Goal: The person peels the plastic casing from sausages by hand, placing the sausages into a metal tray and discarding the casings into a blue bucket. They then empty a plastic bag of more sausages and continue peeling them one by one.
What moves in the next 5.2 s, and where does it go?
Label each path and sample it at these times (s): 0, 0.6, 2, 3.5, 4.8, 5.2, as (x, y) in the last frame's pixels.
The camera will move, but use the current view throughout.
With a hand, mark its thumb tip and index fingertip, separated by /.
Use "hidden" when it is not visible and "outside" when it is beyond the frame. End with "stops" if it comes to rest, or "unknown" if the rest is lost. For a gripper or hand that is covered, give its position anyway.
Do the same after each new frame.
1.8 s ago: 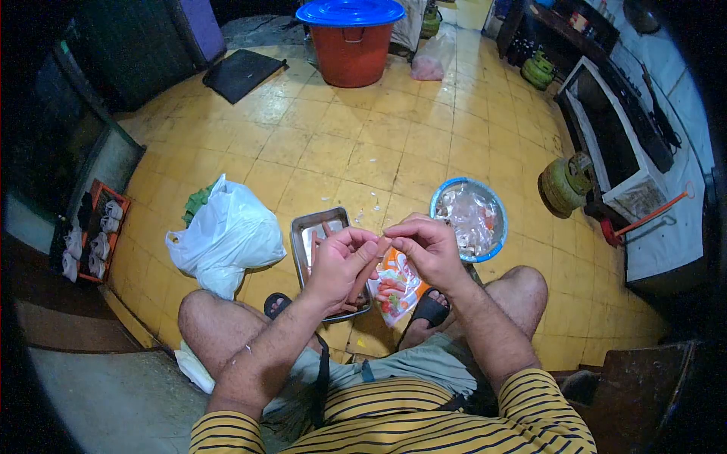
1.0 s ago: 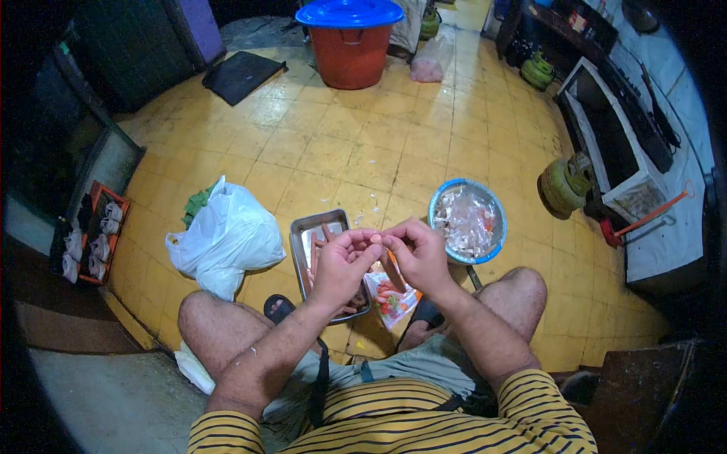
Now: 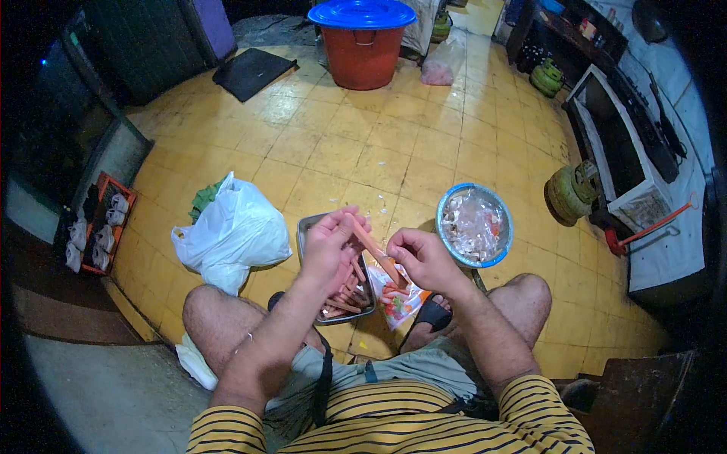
pink sausage: (374, 250) (358, 236) (391, 240) (365, 255) (371, 240) (350, 236)
clear plastic sausage casing: hidden (397, 259) (431, 223) (380, 283) hidden hidden
left hand: (348, 214)/(355, 209) (326, 199)/(329, 191) (365, 235)/(377, 226) (352, 219)/(368, 224) (354, 220)/(370, 218) (330, 213)/(346, 212)
right hand: (392, 246)/(392, 247) (401, 240)/(395, 242) (433, 217)/(436, 216) (386, 288)/(389, 279) (375, 253)/(375, 243) (362, 255)/(366, 246)

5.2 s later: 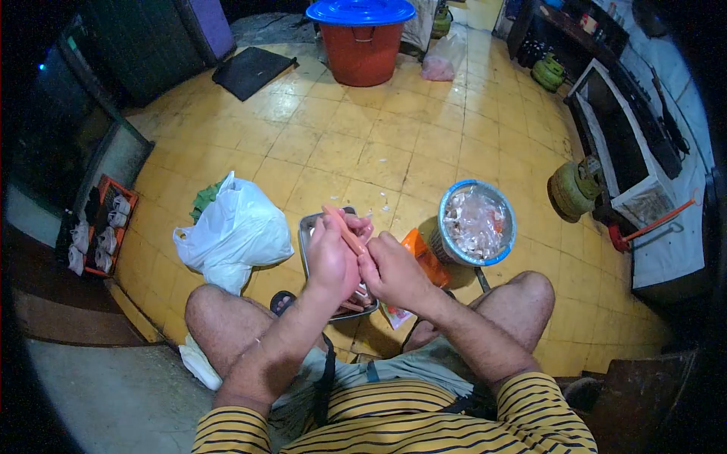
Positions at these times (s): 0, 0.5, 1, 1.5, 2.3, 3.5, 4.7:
pink sausage: (350, 236) (358, 237) (338, 233) (329, 236) hidden hidden hidden
pink sausage: hidden hidden hidden hidden hidden (386, 252) (399, 275)
left hand: (330, 213)/(346, 212) (341, 217)/(358, 217) (291, 193)/(305, 195) (337, 227)/(326, 211) (355, 250)/(355, 229) (391, 263)/(395, 233) (397, 275)/(406, 260)
right hand: (363, 255)/(367, 246) (362, 252)/(366, 240) (369, 256)/(377, 255) (477, 186)/(484, 187) (419, 226)/(422, 225) (406, 252)/(404, 236) (415, 269)/(414, 258)

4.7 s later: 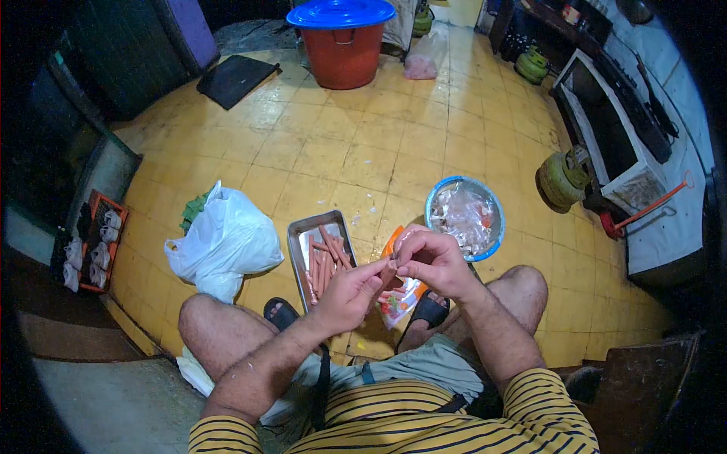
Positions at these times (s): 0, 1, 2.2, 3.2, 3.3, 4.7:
pink sausage: (384, 276) (374, 277) (325, 222) hidden hidden hidden
orange and white plastic sausage bag: (399, 286) (399, 286) (399, 286) (399, 286) (395, 268) (399, 281)
clear plastic sausage casing: (394, 259) (386, 252) (407, 232) hidden hidden hidden
left hand: (382, 276)/(391, 260) (379, 264)/(376, 250) (281, 209)/(291, 204) (348, 254)/(343, 234) (344, 245)/(337, 219) (330, 256)/(323, 234)
right hand: (399, 269)/(398, 258) (387, 255)/(395, 253) (446, 221)/(441, 223) (413, 242)/(411, 239) (400, 274)/(401, 271) (397, 309)/(398, 304)

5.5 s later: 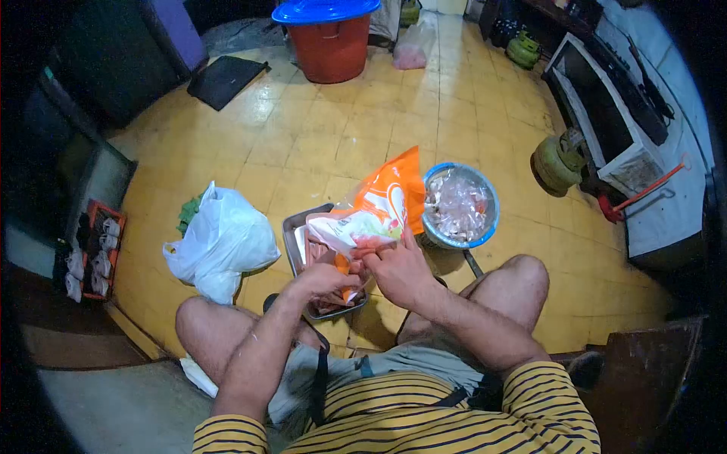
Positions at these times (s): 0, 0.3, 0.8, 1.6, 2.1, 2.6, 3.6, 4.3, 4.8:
pink sausage: (366, 252) (377, 248) (427, 196) (481, 183) hidden hidden hidden hidden hidden
orange and white plastic sausage bag: (373, 212) (368, 215) (381, 199) (468, 180) (450, 204) (448, 203) (456, 199) (449, 208) (453, 199)
left hand: (364, 284)/(356, 269) (359, 271)/(353, 247) (361, 252)/(370, 220) (470, 221)/(476, 208) (417, 263)/(422, 240) (348, 282)/(355, 251) (343, 294)/(354, 267) (337, 298)/(344, 274) unknown
right hand: (379, 265)/(373, 256) (409, 246)/(399, 239) (420, 188)/(412, 183) (473, 181)/(475, 170) (445, 207)/(446, 202) (453, 203)/(451, 202) (437, 218)/(438, 210) (443, 201)/(445, 196) (445, 222)/(446, 221)

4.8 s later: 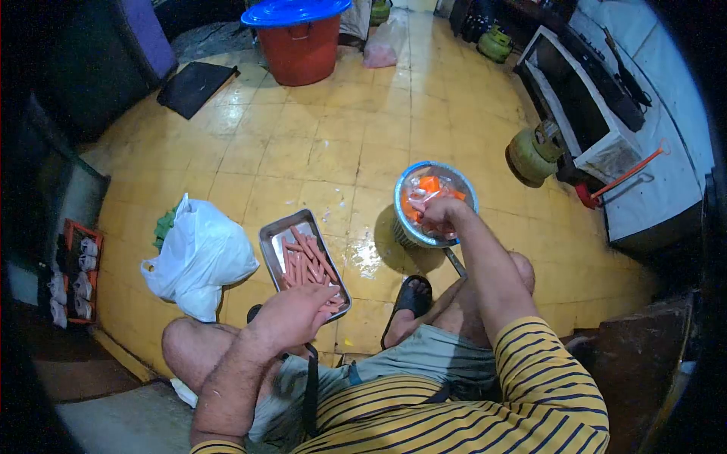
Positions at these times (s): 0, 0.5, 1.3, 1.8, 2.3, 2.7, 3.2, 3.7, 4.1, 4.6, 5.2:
pink sausage: hidden hidden hidden hidden (369, 232) (319, 276) (320, 266) (321, 255) (337, 268) (463, 186) (366, 294)
right hand: (424, 221)/(425, 220) (418, 223)/(423, 220) (418, 201)/(410, 191) (416, 201)/(409, 187) (373, 243)/(366, 222) (347, 257)/(339, 235) (329, 257)/(335, 252) (360, 234)/(352, 229) (362, 242)/(363, 237) (461, 159)/(466, 158) (360, 260)/(367, 254)

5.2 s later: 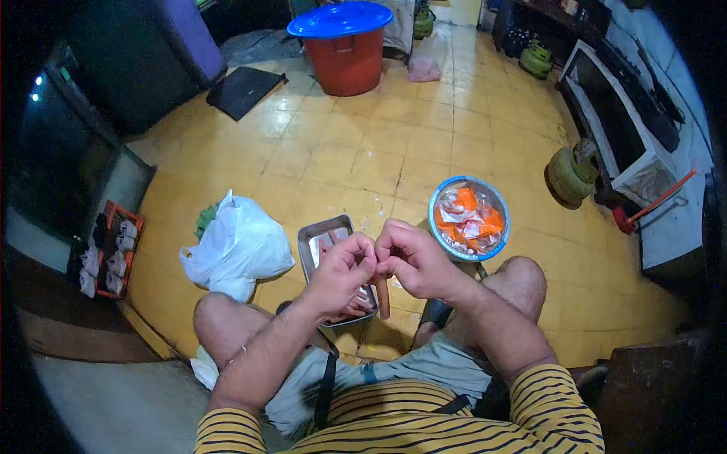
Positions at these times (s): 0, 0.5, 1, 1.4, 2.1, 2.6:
pink sausage: (383, 293) (353, 255) (352, 263) (364, 264) (308, 224) (316, 236)
clear plastic sausage casing: hidden hidden hidden (381, 235) (373, 250) hidden
left hand: (378, 257)/(374, 257) (364, 262)/(356, 241) (347, 246)/(357, 235) (372, 262)/(376, 242) (279, 210)/(295, 210) (319, 225)/(312, 223)
right hand: (381, 261)/(388, 256) (366, 239)/(374, 236) (384, 236)/(382, 221) (389, 238)/(384, 233) (397, 250)/(400, 253) (483, 180)/(483, 181)

